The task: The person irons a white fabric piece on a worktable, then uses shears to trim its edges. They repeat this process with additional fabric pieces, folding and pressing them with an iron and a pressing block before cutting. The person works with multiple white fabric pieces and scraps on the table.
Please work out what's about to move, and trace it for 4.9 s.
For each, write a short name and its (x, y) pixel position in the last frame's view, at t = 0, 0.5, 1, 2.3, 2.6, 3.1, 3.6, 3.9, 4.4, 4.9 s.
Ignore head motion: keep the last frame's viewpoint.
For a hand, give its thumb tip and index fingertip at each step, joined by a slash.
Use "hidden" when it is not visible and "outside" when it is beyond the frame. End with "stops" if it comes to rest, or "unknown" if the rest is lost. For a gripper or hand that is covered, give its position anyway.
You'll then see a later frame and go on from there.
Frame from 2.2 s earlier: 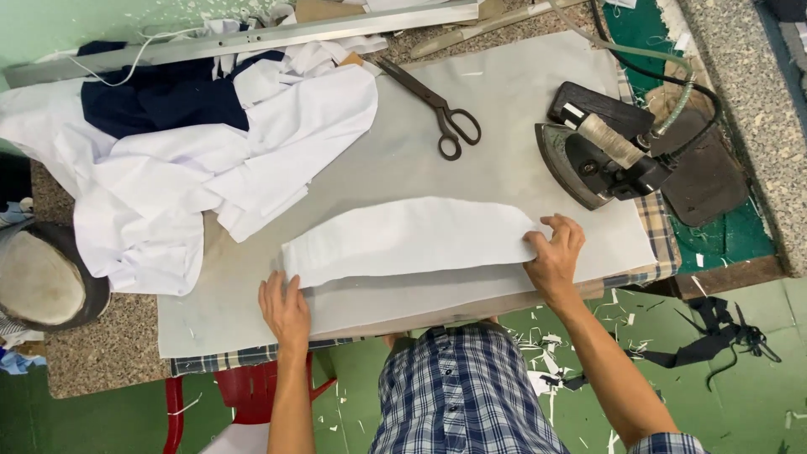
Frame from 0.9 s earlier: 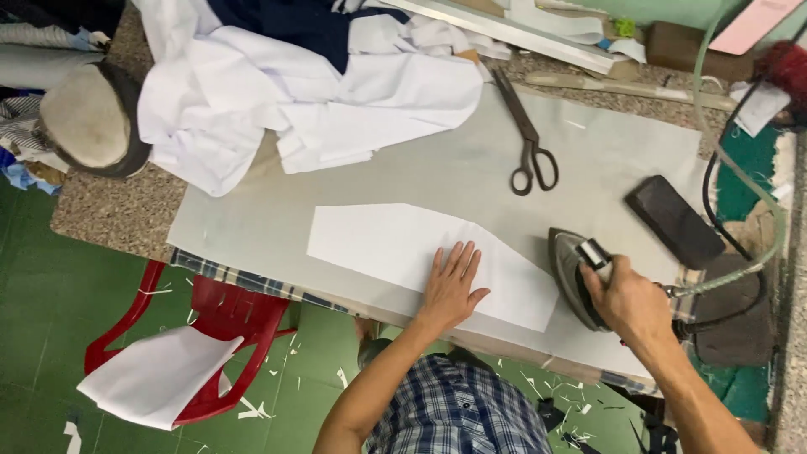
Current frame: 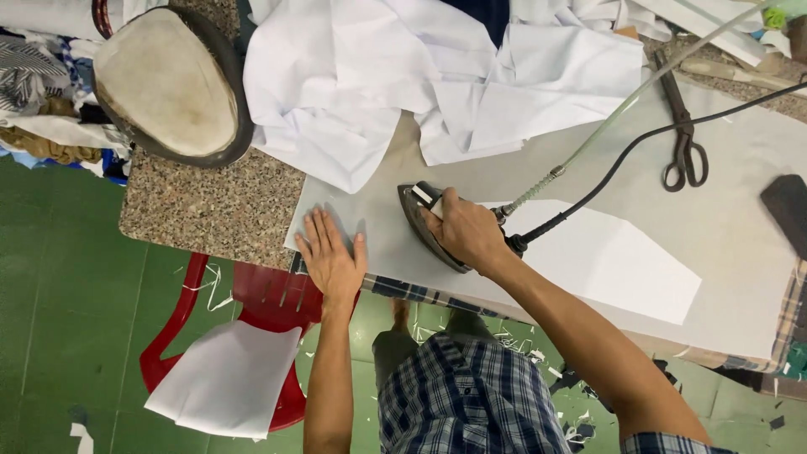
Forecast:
steam iron: (444, 227) (524, 237) (645, 264) (750, 308) (734, 306) (570, 254) (484, 241) (587, 253) (761, 305) outside
dark pressing block: (788, 212) (788, 212) (788, 212) (801, 225) (730, 178) (393, 307) (430, 266) (511, 232) (663, 275) (719, 213)
left hand: (358, 234)/(325, 212) (497, 236)/(490, 195) (516, 241)/(505, 201) (756, 229)/(800, 204) (684, 197)/(711, 160) (393, 330)/(395, 294) (429, 285)/(411, 252) (495, 251)/(492, 218) (608, 284)/(628, 261) (658, 223)/(683, 204)
right hand: (424, 214)/(448, 212) (514, 209)/(531, 218) (653, 234)/(662, 248) (752, 291)/(755, 299) (741, 286)/(743, 291) (558, 232)/(577, 238) (460, 220)/(480, 223) (587, 220)/(597, 232) (783, 280)/(781, 291) outside

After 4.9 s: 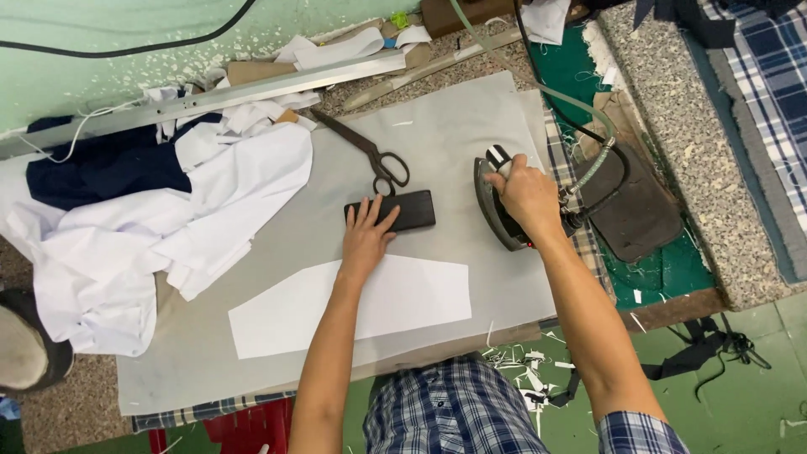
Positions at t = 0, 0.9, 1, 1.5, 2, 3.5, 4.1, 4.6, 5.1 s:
steam iron: (514, 202) (498, 202) (498, 202) hidden hidden (455, 211) (464, 208) stops
dark pressing block: (391, 213) (358, 211) stops
tapered white fabric piece: (353, 303) (332, 313) (317, 327) outside outside hidden outside stops
large white fabric piece with curved cutouts: (252, 177) (252, 177) (252, 177) (252, 177) (252, 177) (252, 177) (275, 320) (328, 326) (335, 316)
left hand: (393, 232)/(400, 207) (272, 363)/(267, 352) (249, 379)/(246, 366) outside outside (289, 243)/(265, 217) (323, 402)/(334, 393) (247, 359)/(241, 343) (195, 407)/(181, 400)
right hand: (487, 178)/(516, 172) (376, 345)/(379, 308) (353, 364)/(366, 316) (218, 404)/(216, 404) (173, 382)/(158, 384) (447, 229)/(447, 212) (338, 364)/(328, 370) (433, 353)/(441, 338) (229, 387)/(226, 382)

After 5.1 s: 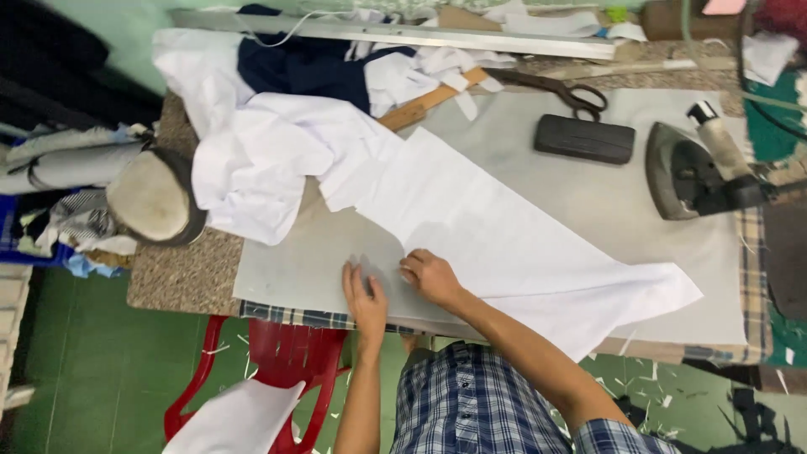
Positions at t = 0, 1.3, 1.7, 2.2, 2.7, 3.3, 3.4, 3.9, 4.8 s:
large white fabric piece with curved cutouts: (504, 246) (530, 275) outside (573, 359) (458, 432) (478, 247) (479, 244) (511, 251) (489, 265)
left hand: (370, 277)/(359, 266) (485, 264)/(507, 246) outside/(644, 422) (500, 392)/(504, 378) (344, 412)/(336, 410) (402, 252)/(377, 232) (387, 266)/(360, 251) (403, 290)/(372, 284) (335, 318)/(319, 324)
right hand: (404, 270)/(402, 264) (550, 290)/(546, 300) (762, 349)/(747, 356) (581, 432)/(578, 421) (569, 426)/(569, 425) (588, 284)/(611, 266) (583, 290)/(621, 281) (644, 325)/(656, 308) (556, 300)/(560, 274)

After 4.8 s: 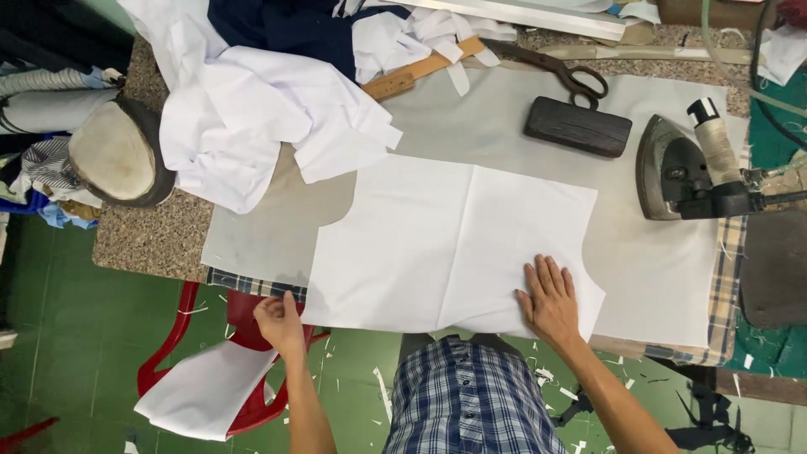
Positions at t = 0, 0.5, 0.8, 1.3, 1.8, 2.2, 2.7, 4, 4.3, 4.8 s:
steam iron: (685, 170) (685, 170) (685, 170) (680, 167) (666, 218) (702, 280) (702, 279) (321, 258) (317, 257) (445, 287)
dark pressing block: (577, 127) (577, 127) (577, 127) (577, 127) (577, 128) (574, 141) (525, 240) (232, 226) (236, 223) (322, 239)
large white fabric piece with curved cutouts: (456, 250) (451, 256) (447, 267) stops
left hand: (293, 291)/(277, 297) (392, 294)/(381, 263) (390, 310)/(377, 279) (546, 299)/(525, 265) (583, 168)/(578, 129) (571, 165)/(564, 135) (524, 269)/(523, 233) (230, 242)/(210, 230) (228, 243)/(216, 229) (331, 265)/(309, 239)
right hand: (517, 291)/(525, 265) (520, 309)/(535, 278) (546, 317)/(563, 288) (701, 190)/(723, 158) (683, 178)/(698, 189) (730, 241)/(741, 265) (729, 244)/(743, 263) (283, 291)/(282, 265) (273, 289)/(281, 262) (409, 275)/(435, 275)

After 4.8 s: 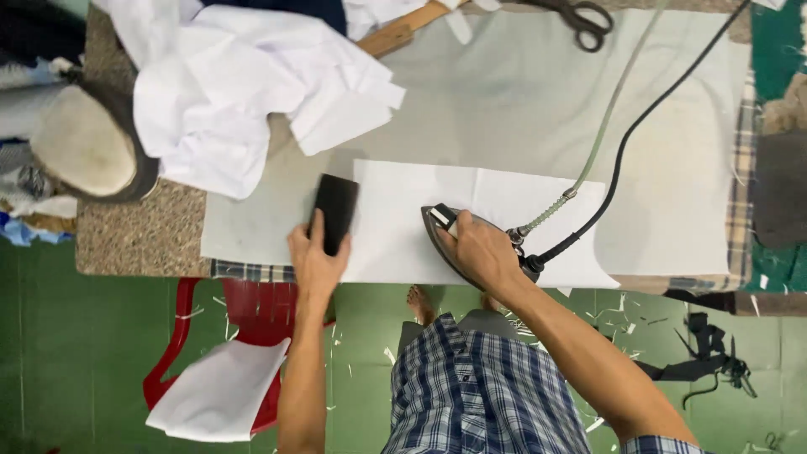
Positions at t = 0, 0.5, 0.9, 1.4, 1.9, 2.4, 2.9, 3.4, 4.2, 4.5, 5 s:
steam iron: (470, 246) (615, 215) (629, 196) (605, 199) (501, 163) (443, 146) (408, 147) (350, 144) (444, 175) (531, 181) (598, 189)
dark pressing block: (332, 214) (438, 224) (439, 224) (350, 205) (272, 188) (272, 188) (272, 188) (275, 181) (391, 221) (393, 184) (397, 183)
left hand: (348, 239)/(321, 214) (453, 244)/(442, 216) (459, 244)/(446, 217) (375, 219)/(354, 201) (384, 179)/(371, 161) (375, 177)/(362, 157) (369, 180)/(348, 153) (288, 193)/(254, 172) (401, 239)/(383, 214) (406, 203)/(389, 175) (414, 198)/(398, 172)
right hand: (437, 235)/(462, 232) (591, 192)/(609, 198) (602, 173)/(620, 178) (577, 203)/(583, 181) (479, 174)/(482, 155) (425, 168)/(430, 145) (397, 167)/(408, 144) (338, 160)/(352, 137) (417, 161)/(442, 157) (507, 161)/(529, 167) (573, 169)/(595, 175)

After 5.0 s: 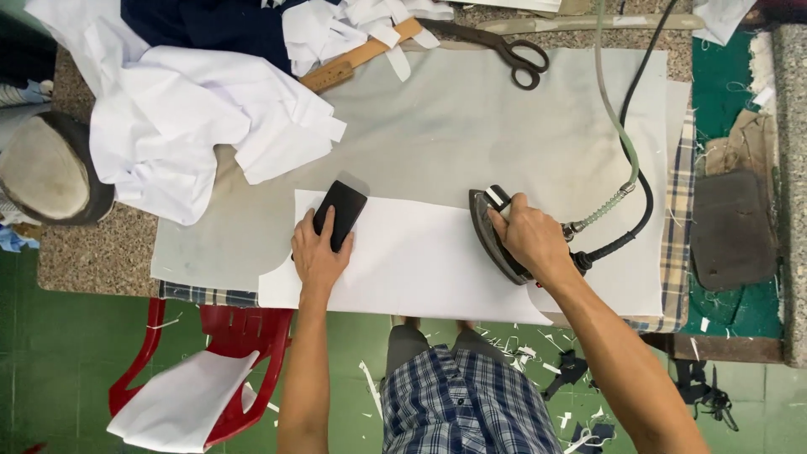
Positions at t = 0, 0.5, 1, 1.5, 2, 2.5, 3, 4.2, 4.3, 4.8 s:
steam iron: (512, 236) (378, 272) (277, 209) (286, 211) (376, 237) (460, 247) (520, 250) (635, 199) (633, 190) (627, 184)
dark pressing block: (337, 217) (212, 236) (178, 238) (181, 241) (316, 220) (327, 212) (327, 213) (429, 127) stops
left hand: (349, 233)/(332, 209) (227, 246)/(204, 229) (190, 245)/(163, 231) (194, 249)/(166, 233) (322, 236)/(312, 210) (337, 229)/(327, 203) (341, 232)/(332, 204) (484, 219)/(484, 190) (458, 239)/(448, 210) (408, 202)/(399, 169)
right hand: (490, 215)/(515, 220) (347, 297)/(358, 275) (254, 223)/(272, 201) (255, 203)/(282, 193) (357, 211)/(379, 221) (447, 218)/(467, 231) (508, 221)/(528, 233) (629, 159)/(662, 165) (637, 164)/(670, 154) (601, 216)/(641, 181)

